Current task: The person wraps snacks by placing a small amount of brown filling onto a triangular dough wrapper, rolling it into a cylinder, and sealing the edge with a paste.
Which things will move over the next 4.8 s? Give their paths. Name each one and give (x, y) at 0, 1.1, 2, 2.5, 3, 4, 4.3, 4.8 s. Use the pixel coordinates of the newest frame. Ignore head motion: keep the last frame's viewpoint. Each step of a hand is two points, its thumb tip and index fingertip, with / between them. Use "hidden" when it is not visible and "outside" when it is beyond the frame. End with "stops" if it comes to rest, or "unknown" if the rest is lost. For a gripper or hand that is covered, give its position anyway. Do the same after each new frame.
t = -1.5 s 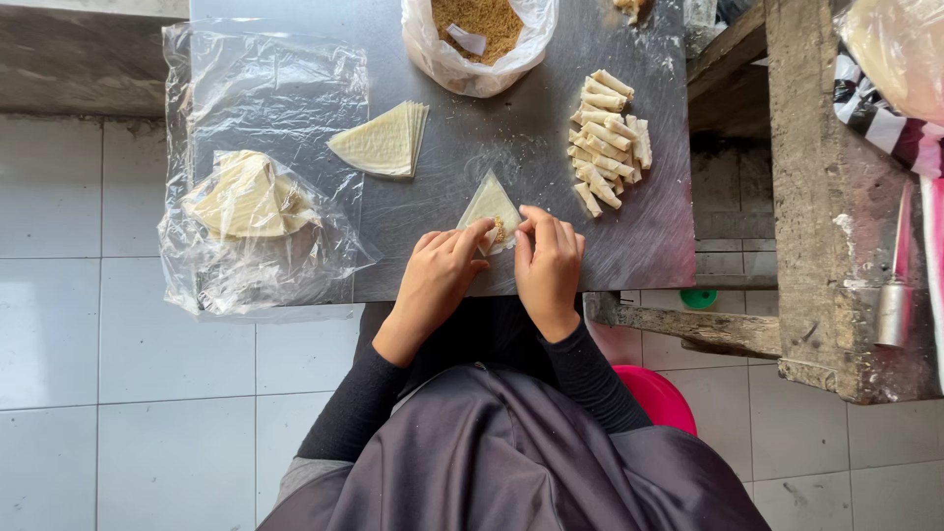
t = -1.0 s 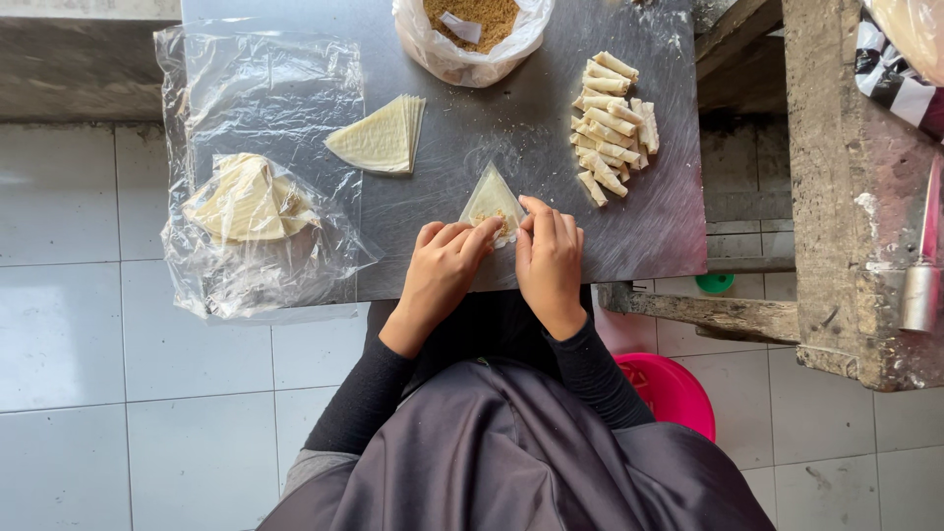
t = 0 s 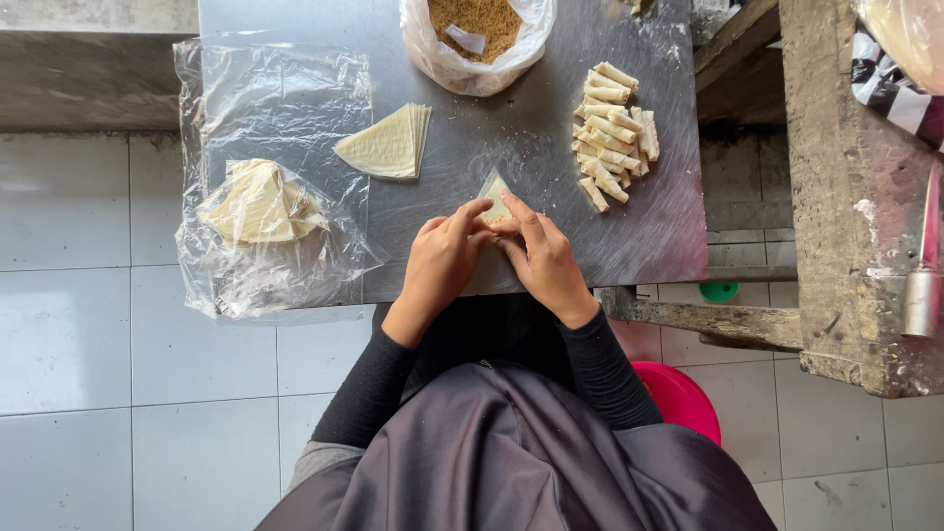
triangular dough wrapper: (496, 207) (491, 214) (488, 225) (487, 218) (486, 207) (487, 188) (487, 192) (529, 173)
left hand: (488, 231)/(487, 201) (487, 227)/(481, 202) (477, 236)/(465, 208) (479, 239)/(467, 216) (470, 218)/(473, 202) (470, 186)/(451, 148) (472, 207)/(456, 163) (487, 202)/(466, 153)
right hand: (502, 238)/(506, 192) (497, 230)/(495, 185) (493, 234)/(509, 193) (497, 230)/(500, 194) (496, 220)/(493, 187) (496, 184)/(516, 139) (493, 197)/(519, 146) (532, 179)/(543, 141)

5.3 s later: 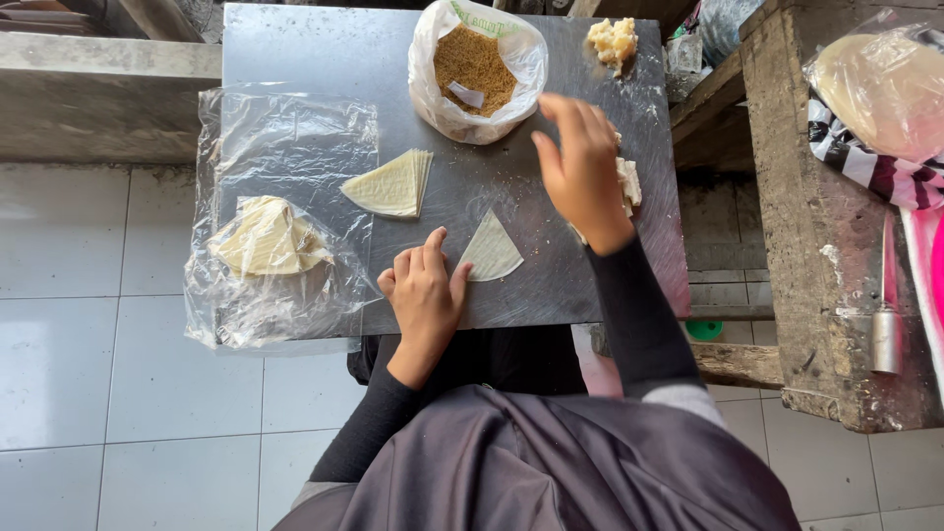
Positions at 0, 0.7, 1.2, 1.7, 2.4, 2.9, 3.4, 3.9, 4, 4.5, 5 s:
small pale plastic scoop: (466, 93) (455, 60) (450, 78) (494, 69) (492, 247) (502, 241) (497, 93) (485, 87) stops
left hand: (468, 265)/(438, 229) (466, 270)/(446, 231) (463, 269)/(433, 226) (456, 271)/(439, 228) (462, 266)/(437, 225) (462, 261)/(441, 221) (476, 258)/(459, 216) (478, 257)/(477, 221) (479, 259)/(478, 219) (486, 257)/(490, 233) (488, 276)/(492, 239)
right hand: (539, 141)/(543, 103) (477, 57)/(475, 59) (465, 81)/(462, 77) (509, 73)/(505, 69) (508, 254)/(499, 238) (514, 256)/(509, 239) (501, 96)/(505, 85) (517, 241)/(518, 218) (517, 252)/(521, 233) (516, 249)/(526, 241) (509, 251)/(508, 235)

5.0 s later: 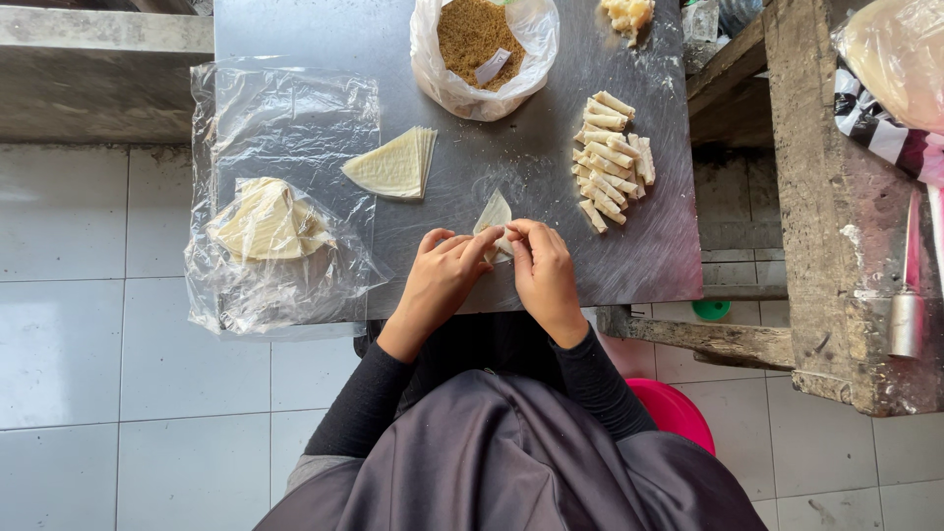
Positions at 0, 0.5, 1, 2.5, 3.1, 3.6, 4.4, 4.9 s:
triangular dough wrapper: (496, 224) (495, 224) (496, 218) (499, 210) (496, 209) (491, 216) (481, 213) (477, 210)
left hand: (493, 265)/(498, 227) (488, 252)/(497, 228) (491, 243)/(495, 216) (484, 227)/(492, 201) (479, 219)/(485, 202) (481, 222)/(479, 194) (467, 190)/(454, 154) (431, 192)/(406, 149)
right hand: (515, 239)/(514, 223) (499, 249)/(502, 236) (505, 242)/(498, 236) (502, 227)/(502, 223) (503, 222)/(503, 218) (498, 230)/(501, 223) (476, 187)/(494, 163) (487, 212)/(487, 201)

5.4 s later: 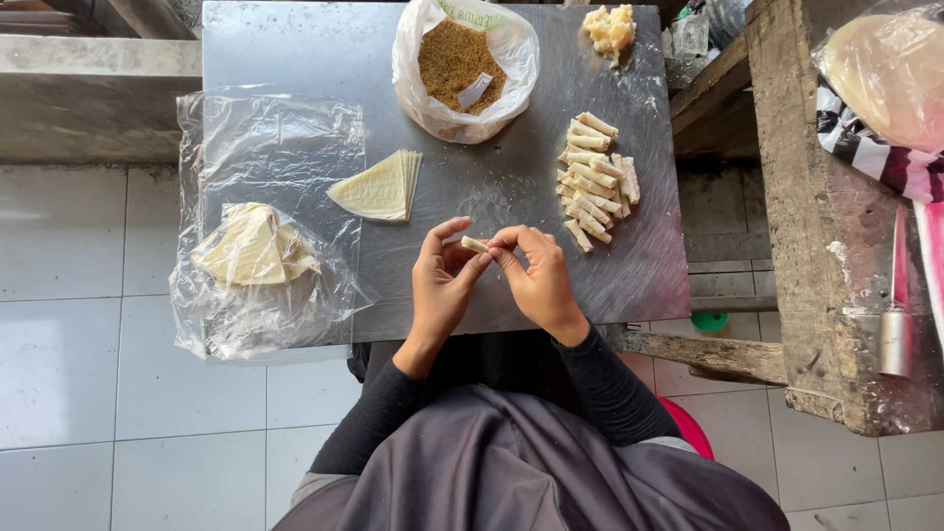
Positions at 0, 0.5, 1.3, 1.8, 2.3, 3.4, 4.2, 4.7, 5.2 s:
triangular dough wrapper: (476, 245) (480, 240) (502, 232) (504, 237) (501, 259) (537, 252) hidden hidden hidden
left hand: (488, 255)/(465, 222) (483, 251)/(460, 213) (505, 246)/(478, 200) (509, 249)/(474, 202) (510, 267)/(469, 225) (525, 276)/(489, 224) (386, 216)/(382, 186) (395, 214)/(380, 181) (390, 206)/(379, 181)
right hand: (489, 246)/(494, 243) (662, 100)/(636, 71) (653, 95)/(625, 73) (560, 246)/(540, 230) (563, 264)/(528, 257) (557, 263)/(577, 242) (616, 218)/(637, 189) (612, 228)/(630, 203) (605, 239)/(622, 215)

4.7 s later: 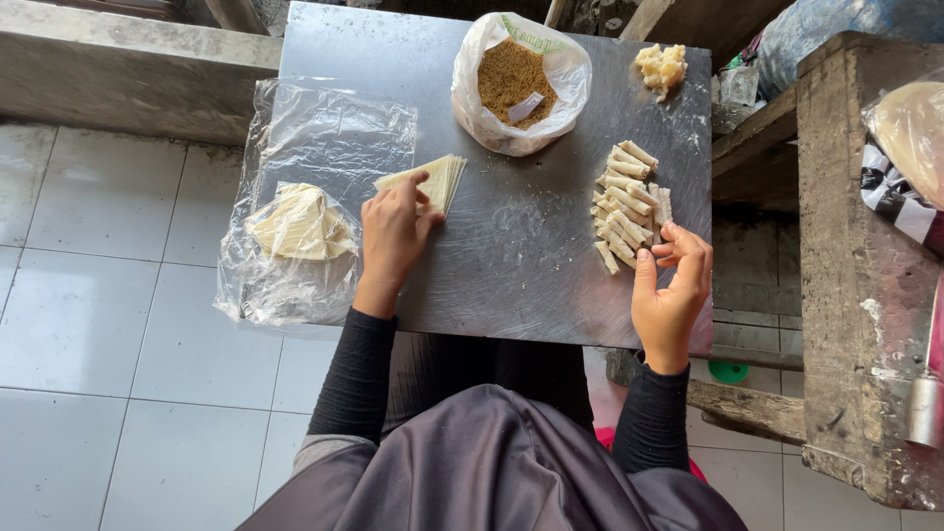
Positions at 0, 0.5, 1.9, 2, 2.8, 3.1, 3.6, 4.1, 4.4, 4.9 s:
small pale plastic scoop: (525, 106) (525, 106) (525, 106) (525, 106) (525, 106) (525, 106) (525, 106) (521, 108) (540, 68) (523, 85)
left hand: (434, 209)/(424, 176) (432, 200)/(425, 175) (507, 284)/(511, 258) (508, 288)/(515, 269) (509, 292)/(512, 277) (510, 290)/(511, 277) (507, 294)/(512, 279) stops
right hand: (643, 250)/(666, 228) (636, 259)/(657, 238) (691, 147)/(655, 116) (637, 199)/(598, 169) (536, 247)/(516, 223) (528, 257)/(508, 231) (572, 211)/(540, 193) (516, 106)/(495, 71) (519, 69)/(510, 46) (542, 73)/(523, 51)

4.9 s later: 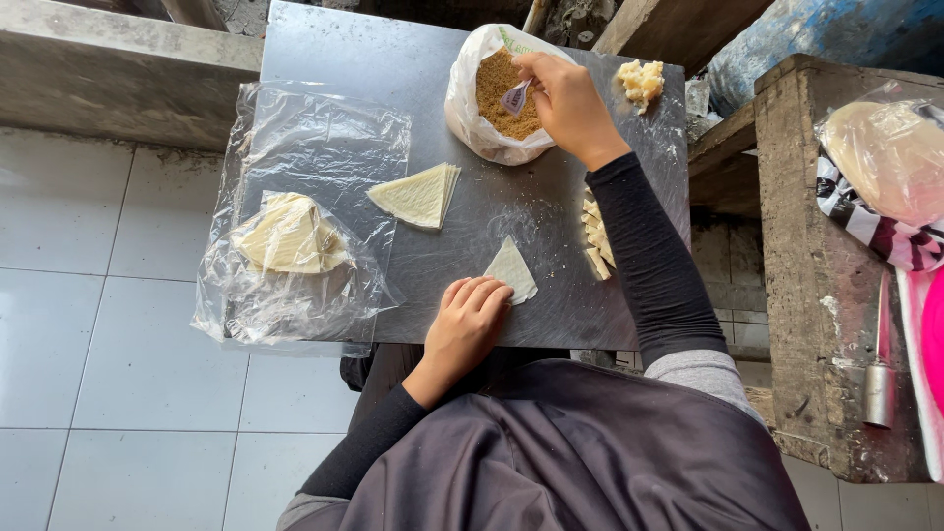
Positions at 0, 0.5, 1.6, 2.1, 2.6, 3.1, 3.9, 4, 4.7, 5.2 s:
small pale plastic scoop: (516, 96) (506, 98) (525, 104) (531, 248) hidden hidden (559, 195) (561, 141) (535, 111) (535, 111)
left hand: (506, 306)/(509, 289) (506, 306)/(509, 289) (503, 306)/(508, 286) (492, 299)/(482, 269) (483, 294)/(477, 268) (482, 294)/(475, 266) (482, 293)/(481, 264) (488, 293)/(486, 265) (508, 290)/(508, 255) (516, 292)/(523, 270)
right hand: (536, 86)/(519, 64) (518, 82)/(511, 75) (542, 98)/(534, 71) (552, 246)/(548, 216) (526, 285)/(517, 258) (526, 287)/(514, 259) (582, 197)/(581, 166) (584, 135)/(586, 104) (554, 267)/(561, 240) (546, 276)/(549, 246)

